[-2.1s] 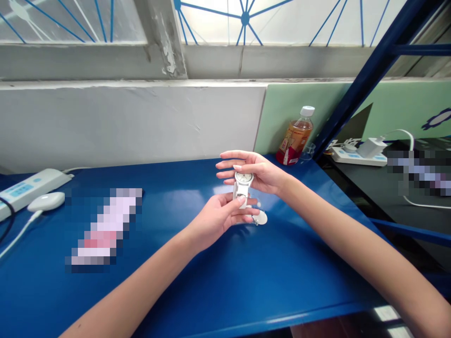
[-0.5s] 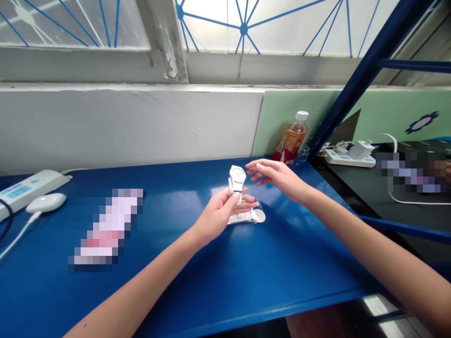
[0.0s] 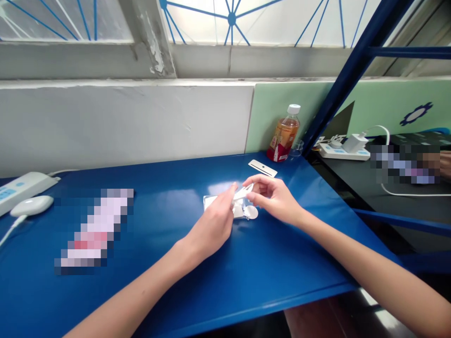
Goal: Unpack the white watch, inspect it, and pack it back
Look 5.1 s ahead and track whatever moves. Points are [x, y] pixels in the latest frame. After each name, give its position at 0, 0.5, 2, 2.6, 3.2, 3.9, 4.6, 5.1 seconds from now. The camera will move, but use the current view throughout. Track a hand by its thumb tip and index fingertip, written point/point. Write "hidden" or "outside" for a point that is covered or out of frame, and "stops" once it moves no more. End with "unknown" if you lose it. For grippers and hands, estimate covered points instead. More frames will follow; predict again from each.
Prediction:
left hand: [233, 207]/[241, 183] [238, 216]/[236, 183] [237, 217]/[234, 196] [237, 217]/[234, 197] [237, 217]/[236, 197] [238, 213]/[237, 196] [237, 212]/[233, 191] [238, 213]/[232, 191]
right hand: [245, 194]/[244, 187] [257, 186]/[255, 184] [257, 198]/[249, 196] [254, 201]/[245, 202] [262, 204]/[247, 201] [250, 211]/[238, 184] [254, 195]/[244, 188] [246, 211]/[239, 203]

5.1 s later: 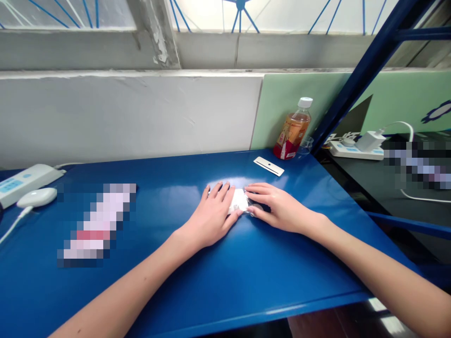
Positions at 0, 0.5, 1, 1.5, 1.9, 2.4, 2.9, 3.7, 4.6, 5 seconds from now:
white wristwatch: hidden hidden hidden hidden hidden [253, 192] [250, 200] [248, 201] stops
clear plastic pouch with card and round tag: [239, 201] [238, 201] [239, 201] [245, 203] [243, 195] [251, 197] [252, 208] [250, 207] [247, 205] [247, 204]
left hand: [242, 211]/[236, 189] [241, 213]/[236, 189] [242, 212]/[235, 189] [246, 218]/[246, 190] [224, 193]/[230, 174] [229, 198]/[232, 173] [245, 232]/[242, 187] [245, 228]/[243, 187] [247, 231]/[242, 189] [245, 228]/[237, 186]
right hand: [250, 210]/[243, 201] [241, 221]/[240, 198] [253, 199]/[244, 196] [259, 194]/[250, 192] [266, 189]/[258, 189] [266, 177]/[264, 185] [258, 186]/[253, 186] [263, 232]/[247, 184] [263, 228]/[249, 181] [262, 229]/[252, 179]

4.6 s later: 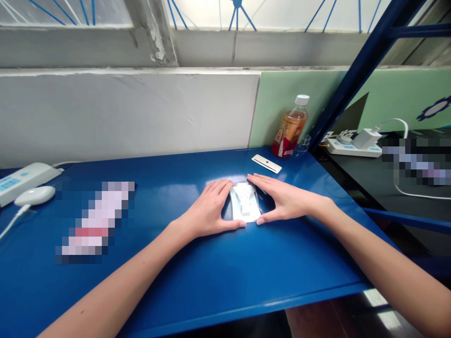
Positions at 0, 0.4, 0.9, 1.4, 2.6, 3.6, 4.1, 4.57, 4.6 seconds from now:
clear plastic pouch with card and round tag: [245, 202] [245, 201] [241, 201] [241, 201] [238, 196] [238, 196] [238, 194] [236, 197] [236, 198]
left hand: [245, 227]/[240, 187] [242, 225]/[235, 183] [237, 224]/[231, 185] [234, 219]/[231, 183] [235, 214]/[230, 186] [236, 211]/[230, 186] [234, 204]/[232, 187] [219, 185]/[223, 186] [217, 183]/[221, 185]
right hand: [261, 225]/[247, 178] [260, 225]/[250, 177] [255, 225]/[246, 177] [255, 217]/[245, 179] [259, 208]/[249, 179] [259, 208]/[248, 181] [257, 207]/[246, 183] [254, 189]/[252, 187] [254, 189]/[252, 186]

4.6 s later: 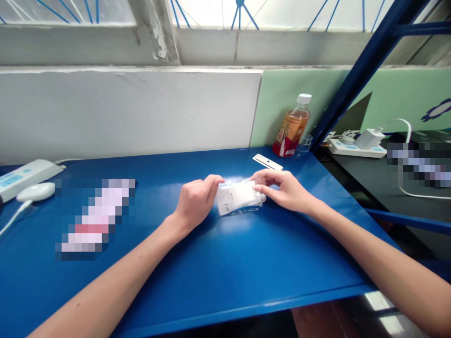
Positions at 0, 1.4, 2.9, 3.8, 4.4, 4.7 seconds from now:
left hand: [218, 181]/[221, 184] [236, 215]/[229, 183] [236, 211]/[233, 187] [231, 208]/[229, 188] [235, 208]/[231, 186] [232, 204]/[228, 184]
right hand: [255, 188]/[252, 185] [254, 213]/[247, 181] [253, 195]/[241, 183] [256, 191]/[252, 189] [251, 200]/[246, 192] [256, 195]/[251, 190]

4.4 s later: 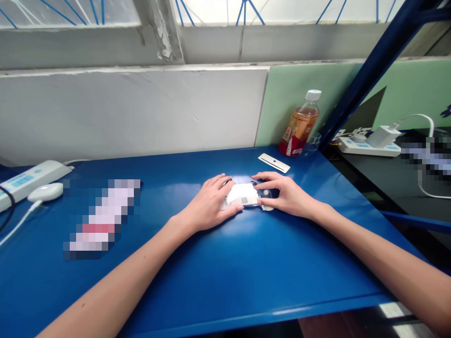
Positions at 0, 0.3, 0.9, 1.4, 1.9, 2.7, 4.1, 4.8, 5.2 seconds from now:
white wristwatch: hidden [258, 191] [264, 190] [282, 174] [278, 174] [238, 161] stops
clear plastic pouch with card and round tag: [241, 195] [237, 192] [238, 193] [237, 192] [238, 195] [222, 183] stops
left hand: [241, 209]/[236, 186] [237, 205]/[233, 184] [241, 207]/[234, 184] [239, 200]/[233, 183] [248, 208]/[241, 176] [250, 175]/[266, 190] [245, 184]/[263, 195] [246, 186]/[266, 198] [246, 186]/[268, 198]
right hand: [257, 201]/[252, 192] [262, 195]/[257, 190] [260, 201]/[254, 187] [274, 173]/[278, 175] [279, 153]/[272, 173] [238, 146]/[217, 155] [257, 134]/[222, 155] stops

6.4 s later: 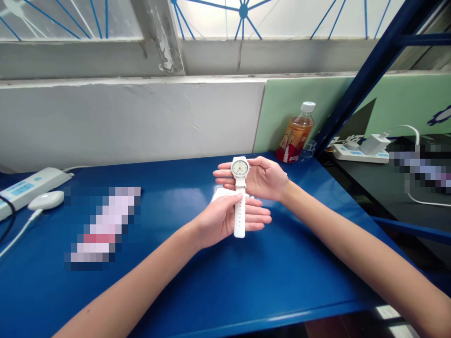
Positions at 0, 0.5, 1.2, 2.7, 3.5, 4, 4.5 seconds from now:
left hand: [246, 195]/[262, 205] [248, 190]/[257, 194] [251, 198]/[263, 203] [247, 194]/[263, 202] [243, 198]/[262, 198] [251, 195]/[254, 198] [247, 191]/[254, 194]
right hand: [246, 162]/[220, 168] [242, 155]/[240, 160] [240, 160]/[221, 164] [255, 143]/[222, 165] [246, 157]/[226, 158] [248, 151]/[225, 160] [256, 141]/[225, 163]

